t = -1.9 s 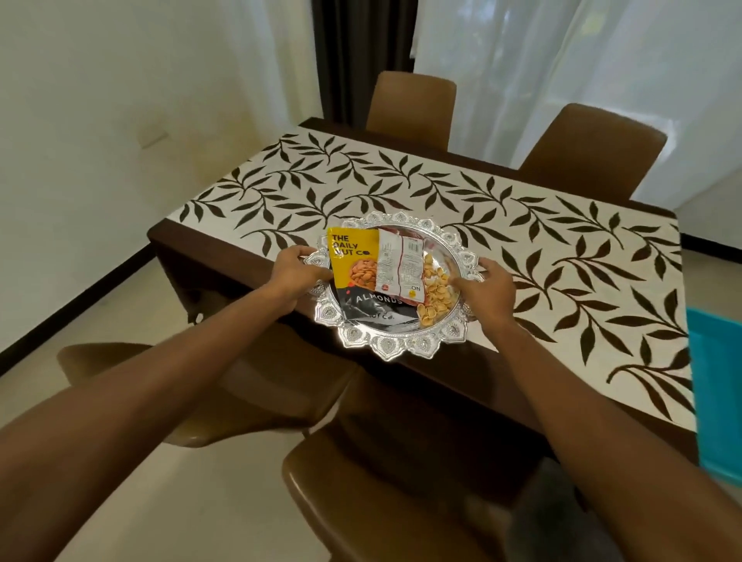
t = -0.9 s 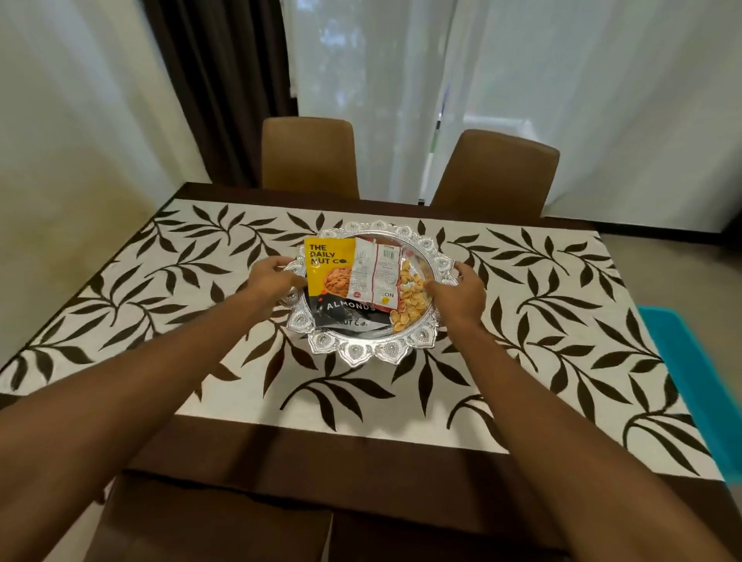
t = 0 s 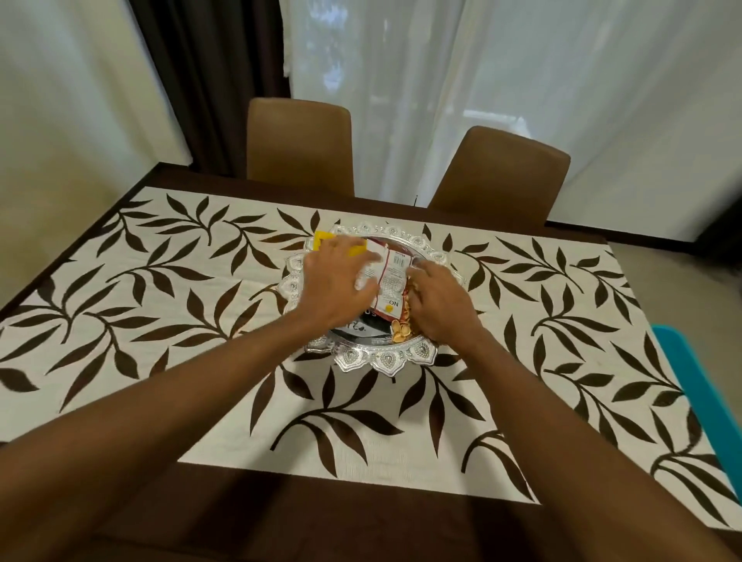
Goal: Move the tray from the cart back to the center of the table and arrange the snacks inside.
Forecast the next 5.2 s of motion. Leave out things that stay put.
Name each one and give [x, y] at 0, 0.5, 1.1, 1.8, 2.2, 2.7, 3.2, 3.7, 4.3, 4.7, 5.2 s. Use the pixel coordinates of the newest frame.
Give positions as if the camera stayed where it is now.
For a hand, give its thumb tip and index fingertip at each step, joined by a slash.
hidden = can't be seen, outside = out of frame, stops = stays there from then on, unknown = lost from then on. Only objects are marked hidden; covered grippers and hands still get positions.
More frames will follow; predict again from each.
yellow nut packet: [335, 251] [333, 238] [348, 236] stops
black almonds packet: [362, 322] [303, 270] [317, 279] stops
handful of nut shells: [402, 323] [400, 327] [398, 325] hidden hidden [391, 336] [392, 328] [393, 306] [397, 331] hidden hidden
left hand: [375, 278]/[379, 256] [357, 312]/[380, 287] [370, 314]/[386, 300] [407, 331]/[398, 333] [396, 331]/[375, 344] [382, 325]/[358, 341] [367, 258]/[362, 275] [354, 258]/[367, 260] [402, 281]/[402, 288] [410, 345]/[401, 335] [399, 330]/[378, 347]
right hand: [409, 286]/[407, 270] [406, 290]/[406, 299] [408, 298]/[398, 285] [404, 320]/[405, 318] [395, 325]/[409, 335] [385, 314]/[409, 333] [405, 259]/[406, 273] [395, 285]/[384, 278] [430, 262]/[423, 281] [399, 285]/[407, 311] [392, 287]/[405, 312]

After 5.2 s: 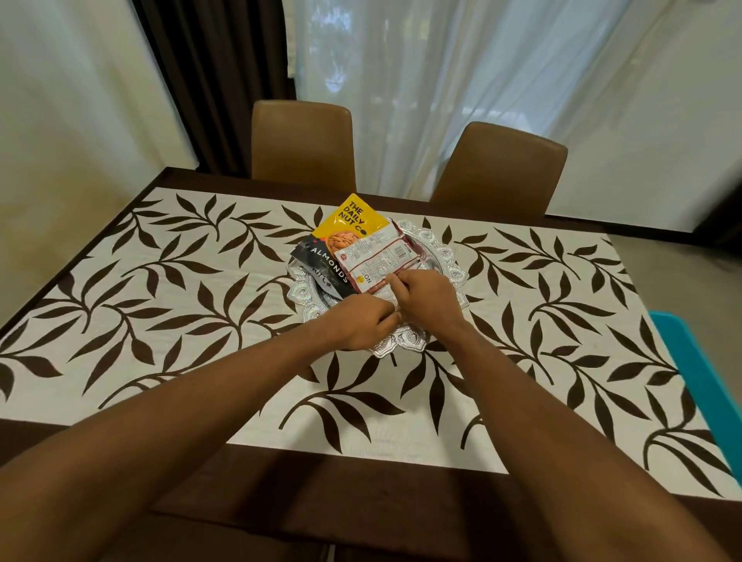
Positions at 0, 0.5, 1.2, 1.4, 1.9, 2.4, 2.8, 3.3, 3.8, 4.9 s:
handful of nut shells: hidden hidden [423, 299] hidden hidden hidden [443, 305] hidden hidden hidden
left hand: [398, 312]/[379, 329] [388, 228]/[382, 264] [439, 256]/[437, 262] [401, 267]/[400, 274] [373, 330]/[378, 328] [406, 288]/[404, 291] [442, 295]/[442, 288] [420, 318]/[412, 296] [400, 330]/[410, 321] [428, 285]/[427, 263]
right hand: [391, 272]/[404, 296] [407, 261]/[404, 281] [418, 262]/[406, 267] [426, 264]/[427, 280] [415, 268]/[423, 300] [423, 281]/[421, 304] [434, 275]/[427, 282] [445, 257]/[433, 280] [426, 262]/[428, 295] [452, 264]/[450, 280]

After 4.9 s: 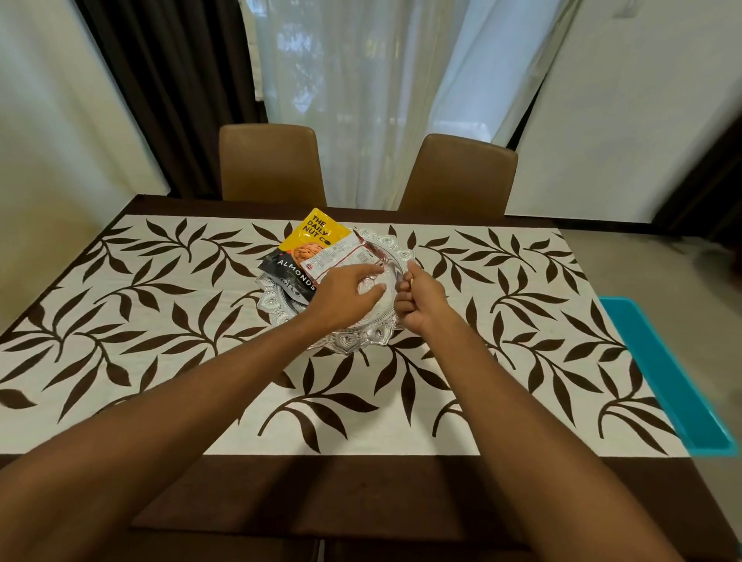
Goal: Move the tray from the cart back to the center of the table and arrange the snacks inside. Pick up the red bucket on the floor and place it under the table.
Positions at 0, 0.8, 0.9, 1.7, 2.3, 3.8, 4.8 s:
left hand: [385, 284]/[383, 264] [396, 324]/[384, 329] [379, 325]/[365, 341] [313, 319]/[335, 311] [311, 309]/[324, 302] [337, 324]/[340, 309] outside
right hand: [408, 264]/[405, 278] [395, 260]/[401, 283] [392, 261]/[400, 285] [379, 286]/[395, 309] [365, 290]/[381, 320] [328, 292]/[335, 313] outside

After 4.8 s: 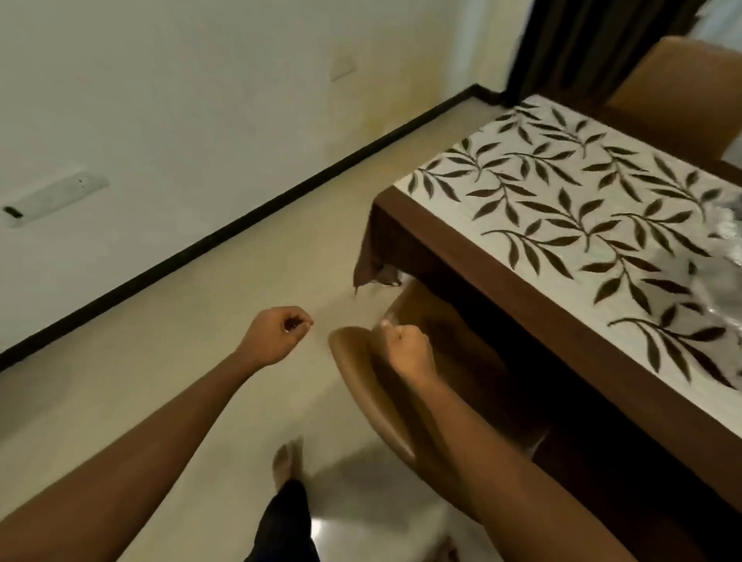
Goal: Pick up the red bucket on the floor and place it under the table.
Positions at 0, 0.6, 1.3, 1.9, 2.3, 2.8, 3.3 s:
handful of nut shells: hidden hidden hidden hidden hidden [409, 209] [416, 182]
left hand: [304, 329]/[310, 330] [174, 315]/[179, 317] [281, 178]/[282, 184] [381, 141]/[380, 147] [401, 175]/[396, 184] [415, 184]/[414, 192] [406, 176]/[406, 177]
right hand: [385, 323]/[386, 354] [267, 270]/[268, 280] [335, 173]/[338, 181] [405, 157]/[398, 160] [422, 181]/[417, 180] [418, 206]/[416, 210] [421, 184]/[418, 191]

